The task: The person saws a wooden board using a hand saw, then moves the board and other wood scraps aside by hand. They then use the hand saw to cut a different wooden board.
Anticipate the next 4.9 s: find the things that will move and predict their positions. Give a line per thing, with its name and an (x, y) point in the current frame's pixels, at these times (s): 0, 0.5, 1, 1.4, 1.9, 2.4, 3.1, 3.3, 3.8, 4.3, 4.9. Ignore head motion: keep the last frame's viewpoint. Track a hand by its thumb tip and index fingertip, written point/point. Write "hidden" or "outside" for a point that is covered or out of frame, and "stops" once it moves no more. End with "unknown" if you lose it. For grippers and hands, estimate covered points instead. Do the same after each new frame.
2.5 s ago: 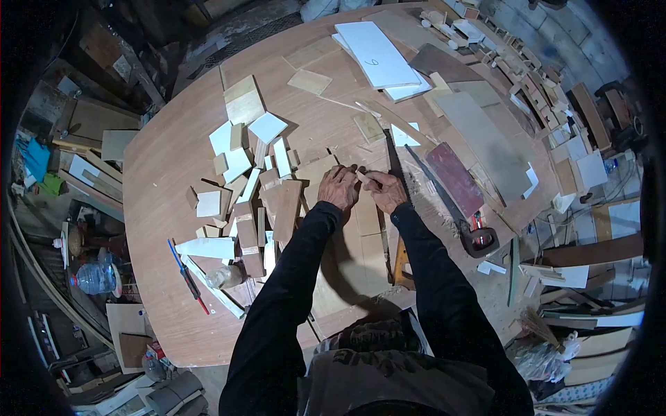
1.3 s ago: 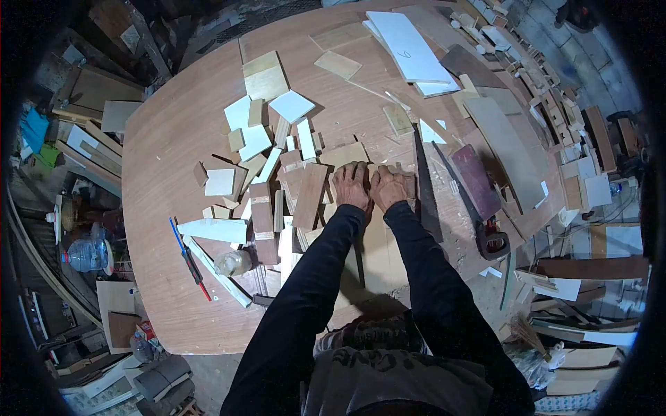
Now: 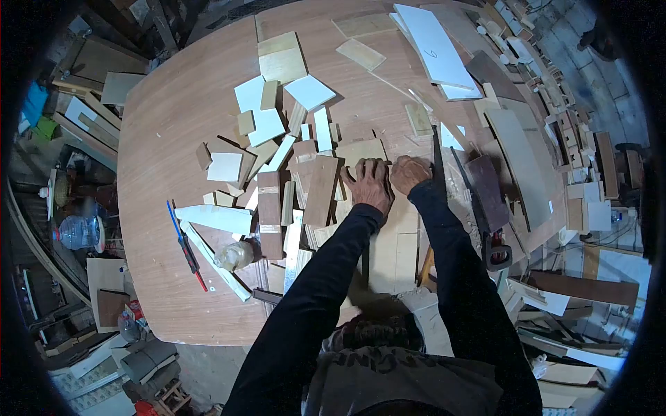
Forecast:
hand saw with orange wooden handle: (439, 179) (439, 179) (439, 179) (439, 179) (439, 179) (439, 179) (439, 179) (439, 179) (439, 179) (443, 217) (448, 234)
left hand: (385, 182)/(384, 163) (384, 178)/(382, 163) (384, 179)/(382, 162) (385, 180)/(382, 165) (384, 178)/(382, 162) (385, 182)/(381, 164) (385, 184)/(381, 163) (387, 180)/(387, 159) (384, 182)/(383, 161) (376, 191)/(377, 169) (396, 234)/(378, 213)
right hand: (393, 170)/(400, 171) (399, 164)/(402, 164) (390, 162)/(399, 159) (396, 161)/(402, 164) (391, 161)/(399, 160) (396, 163)/(400, 164) (389, 165)/(393, 156) (394, 167)/(399, 162) (389, 158)/(393, 157) (441, 265)/(444, 253) (436, 283)/(444, 276)

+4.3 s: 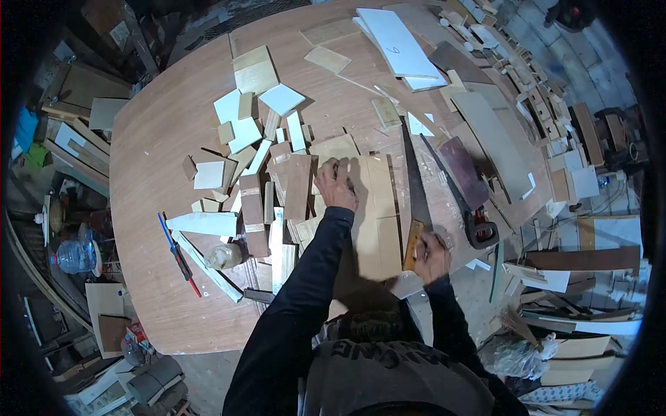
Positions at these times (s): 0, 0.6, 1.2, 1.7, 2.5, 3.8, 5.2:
hand saw with orange wooden handle: (417, 198) (431, 220) (438, 290) (434, 303) (424, 309) (419, 311) (422, 324)
long pale plywood board: (376, 218) (376, 221) (382, 225) (386, 227) (386, 219) stops
left hand: (349, 180)/(346, 159) (374, 220)/(354, 201) (375, 211)/(363, 194) (375, 214)/(365, 194) (372, 209)/(366, 190) (371, 210)/(367, 189) (371, 215)/(367, 194)
right hand: (422, 245)/(423, 232) (422, 265)/(429, 257) (427, 328)/(430, 326) (423, 335)/(426, 333) (415, 335)/(422, 320) (412, 342)/(421, 328) (416, 348)/(425, 333)

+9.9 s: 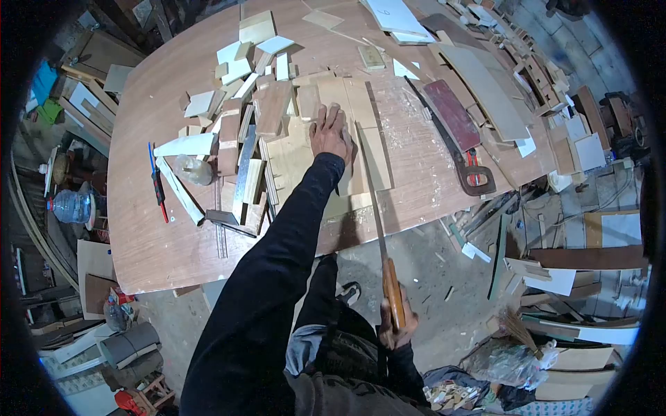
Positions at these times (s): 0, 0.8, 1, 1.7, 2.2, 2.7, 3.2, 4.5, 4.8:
hand saw with orange wooden handle: (379, 229) (379, 227) (380, 226) (379, 222) (379, 232) (381, 229) (381, 224) (377, 213) (381, 215)
right hand: (384, 300)/(396, 283) (384, 296)/(395, 280) (385, 295)/(396, 278) (381, 296)/(393, 280) (383, 302)/(395, 285) (384, 302)/(397, 285) (385, 292)/(395, 276) (383, 286)/(392, 271) (384, 286)/(395, 269)

